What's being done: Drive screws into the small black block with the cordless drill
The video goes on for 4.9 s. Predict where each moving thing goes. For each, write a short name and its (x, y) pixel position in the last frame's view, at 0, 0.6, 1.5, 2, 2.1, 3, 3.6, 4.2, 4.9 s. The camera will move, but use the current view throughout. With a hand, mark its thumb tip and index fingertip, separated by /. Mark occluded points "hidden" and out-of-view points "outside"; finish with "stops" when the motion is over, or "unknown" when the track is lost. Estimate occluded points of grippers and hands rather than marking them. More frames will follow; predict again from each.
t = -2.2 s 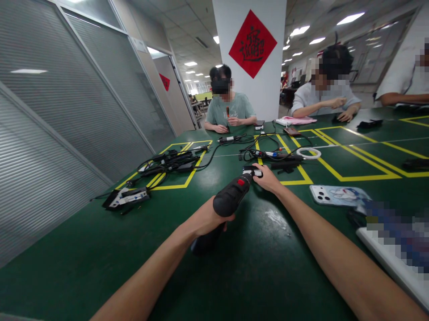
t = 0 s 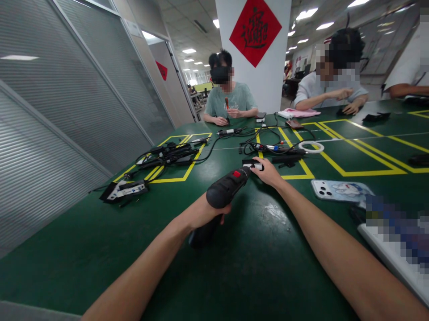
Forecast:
black and red cordless drill: (219, 196) (218, 197) (215, 192) (211, 187) (213, 188) (215, 192) stops
left hand: (233, 211)/(234, 202) (232, 211)/(234, 201) (230, 207)/(233, 198) (223, 197)/(230, 195) (224, 199)/(230, 196) (228, 203)/(232, 200) stops

